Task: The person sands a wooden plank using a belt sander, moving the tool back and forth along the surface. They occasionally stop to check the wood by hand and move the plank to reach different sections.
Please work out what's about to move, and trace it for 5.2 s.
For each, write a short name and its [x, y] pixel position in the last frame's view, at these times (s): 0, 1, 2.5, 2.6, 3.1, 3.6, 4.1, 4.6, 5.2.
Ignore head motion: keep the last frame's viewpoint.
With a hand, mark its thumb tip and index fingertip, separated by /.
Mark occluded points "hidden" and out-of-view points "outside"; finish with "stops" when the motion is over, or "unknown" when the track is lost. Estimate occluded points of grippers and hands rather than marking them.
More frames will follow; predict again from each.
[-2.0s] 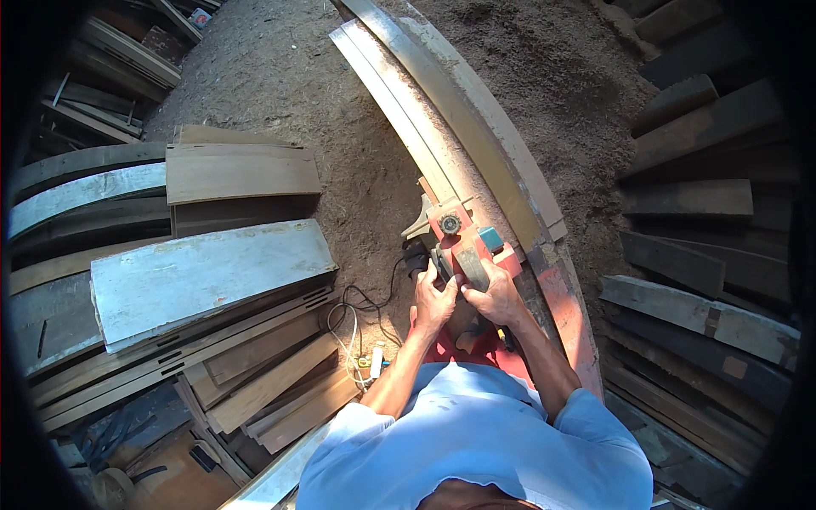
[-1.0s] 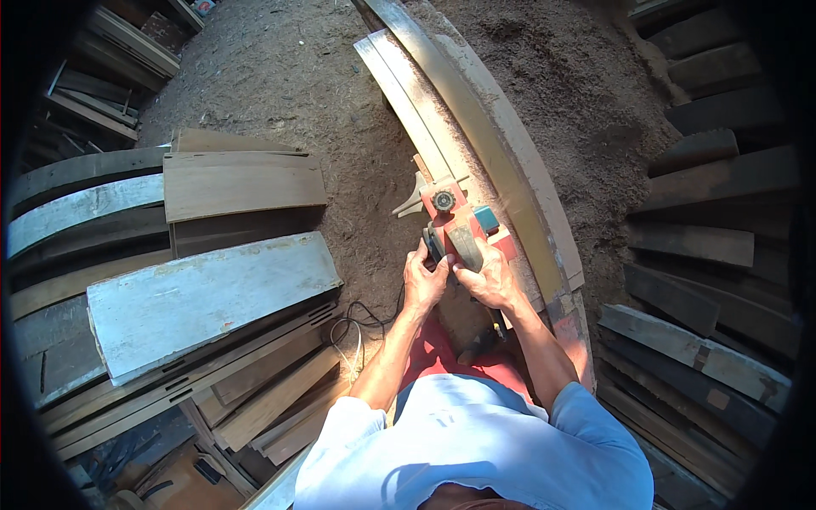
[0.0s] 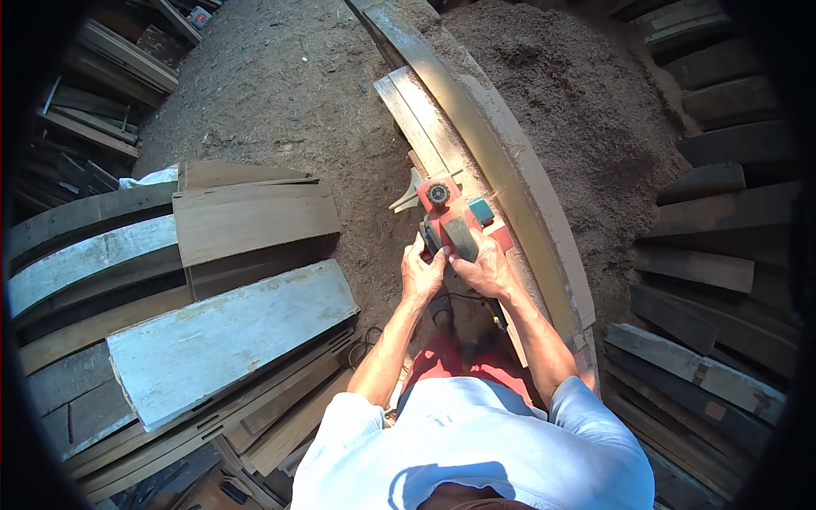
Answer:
red electric hand planer: [453, 218] [425, 168] [383, 96] [376, 81] [362, 173] [435, 269] [477, 340] [490, 373] [479, 395]
left hand: [449, 249]/[435, 231] [421, 201]/[411, 187] [373, 121]/[374, 115] [364, 108]/[365, 105] [348, 204]/[346, 195] [416, 297]/[406, 284] [505, 279]/[519, 245] [545, 306]/[575, 283] [563, 305]/[581, 289]
right hand: [452, 256]/[456, 241] [426, 206]/[424, 183] [370, 116]/[382, 111] [359, 102]/[372, 97] [351, 198]/[358, 187] [422, 300]/[428, 257] [465, 352]/[472, 344] [480, 374]/[483, 374] [474, 397]/[460, 400]

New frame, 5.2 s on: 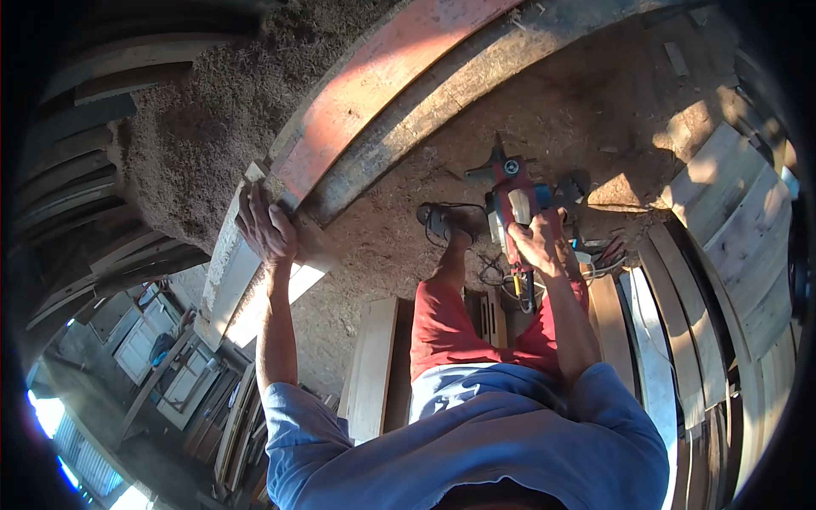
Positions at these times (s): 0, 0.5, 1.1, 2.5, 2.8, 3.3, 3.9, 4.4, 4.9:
red electric hand planer: [519, 201] [555, 192] [562, 199] [562, 196] [560, 195] [548, 186] [471, 224] [339, 323] [286, 321]
left hand: [275, 203]/[255, 182] [245, 220]/[233, 198] [227, 236]/[217, 216] [252, 238]/[234, 233] [245, 244]/[220, 225] [260, 214]/[244, 193] [306, 206]/[258, 204] [353, 341]/[354, 340] [320, 315]/[328, 317]
right hand: [511, 221]/[526, 231] [545, 214]/[550, 202] [566, 212]/[569, 205] [561, 211]/[561, 212] [557, 209]/[562, 209] [543, 199]/[554, 181] [473, 248]/[482, 229] [351, 344]/[348, 317] [291, 352]/[271, 325]

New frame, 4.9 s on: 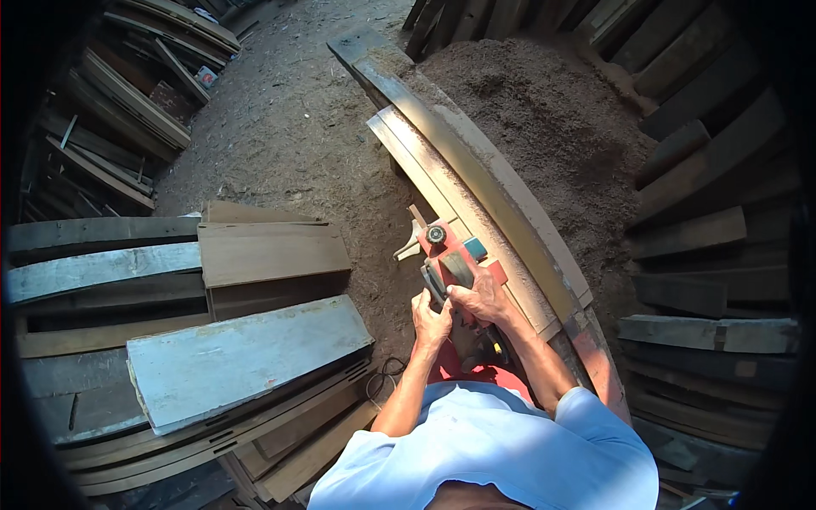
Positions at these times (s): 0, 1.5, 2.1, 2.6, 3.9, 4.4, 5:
red electric hand planer: [453, 261] [356, 122] [427, 210] [466, 262] [361, 122] [396, 204] [496, 302]
left hand: [454, 299]/[433, 290] [355, 147]/[353, 150] [432, 245]/[411, 233] [465, 297]/[446, 280] [360, 144]/[357, 147] [397, 234]/[380, 227] [491, 335]/[471, 318]
right hand: [455, 295]/[460, 252] [349, 134]/[355, 132] [429, 236]/[429, 216] [470, 293]/[469, 277] [354, 135]/[364, 134] [394, 225]/[394, 207] [500, 337]/[499, 318]

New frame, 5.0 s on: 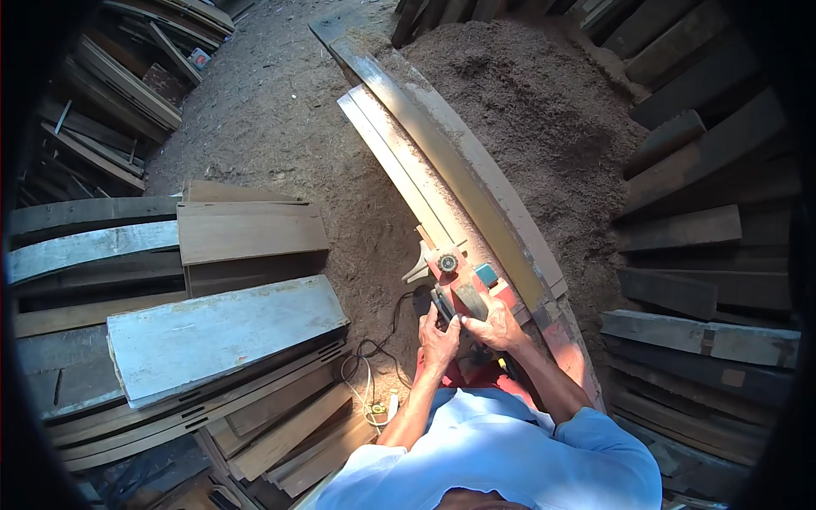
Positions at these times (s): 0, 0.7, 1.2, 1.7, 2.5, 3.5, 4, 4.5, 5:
red electric hand planer: [463, 284] [400, 188] [370, 214] [417, 301] [497, 348] [467, 298] [451, 269] [431, 239] [413, 212]
left hand: [458, 319]/[438, 300] [395, 221]/[385, 207] [364, 242]/[359, 235] [404, 325]/[396, 311] [490, 369]/[476, 350] [462, 325]/[449, 307] [447, 297]/[435, 282] [429, 266]/[417, 255] [412, 241]/[398, 228]
right hand: [462, 321]/[464, 301] [396, 214]/[404, 201] [362, 238]/[368, 223] [413, 336]/[421, 318] [498, 382]/[502, 365] [471, 335]/[470, 320] [452, 306]/[454, 289] [432, 270]/[435, 255] [408, 238]/[414, 226]

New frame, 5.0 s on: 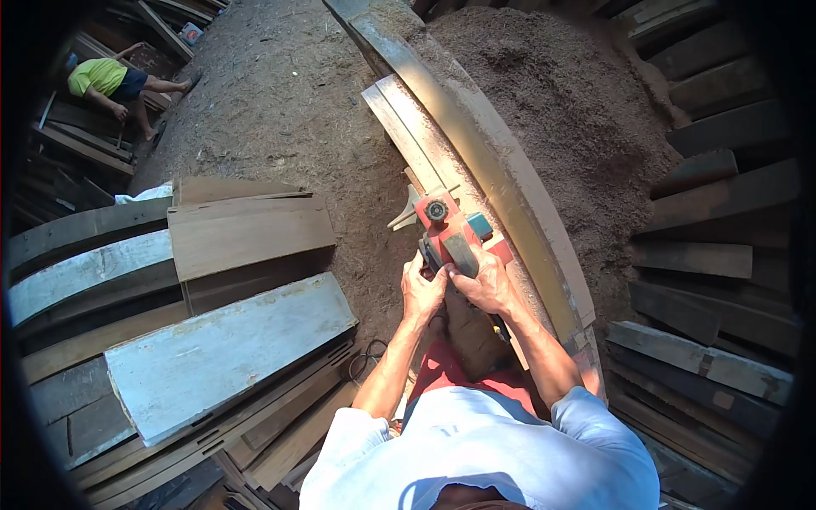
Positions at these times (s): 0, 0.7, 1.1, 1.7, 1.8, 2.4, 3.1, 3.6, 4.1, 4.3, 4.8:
red electric hand planer: [453, 235] [422, 187] [401, 154] [367, 99] [356, 92] [389, 235] [474, 351] [501, 394] [478, 398] [474, 402] [472, 404]
left hand: [448, 265]/[431, 248] [412, 216]/[409, 204] [393, 186]/[388, 176] [360, 127]/[359, 125] [347, 117]/[347, 115] [374, 262]/[372, 256] [468, 331]/[491, 300] [532, 335]/[559, 321] [549, 318]/[579, 298] [554, 320]/[584, 292] [558, 312]/[582, 277]
right hand: [451, 271]/[456, 255] [419, 219]/[427, 202] [393, 182]/[402, 169] [357, 119]/[368, 112] [343, 107]/[355, 103] [379, 264]/[388, 248] [460, 364]/[469, 358] [495, 392]/[490, 399] [472, 400]/[468, 400] [466, 402]/[469, 401] [466, 407]/[466, 407]

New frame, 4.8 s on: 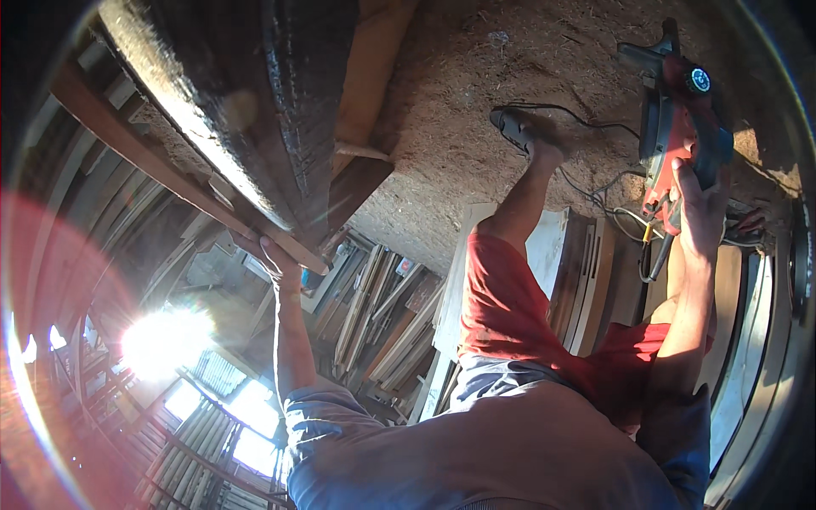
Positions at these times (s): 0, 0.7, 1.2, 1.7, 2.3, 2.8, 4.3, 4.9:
red electric hand planer: [683, 130] [694, 131] [692, 128] [677, 118] [609, 133] [534, 167] [373, 292] [331, 283]
left hand: [262, 238]/[233, 217] [266, 240]/[240, 222] [271, 239]/[242, 222] [256, 257]/[235, 223] [269, 270]/[246, 234] [375, 259]/[341, 247] [407, 287]/[418, 287] [368, 289]/[386, 275]
right hand: [677, 161]/[687, 149] [691, 153]/[698, 139] [689, 148]/[691, 141] [671, 139]/[678, 134] [607, 163]/[637, 157] [519, 215]/[578, 162] [376, 315]/[378, 285] [329, 345]/[328, 306]

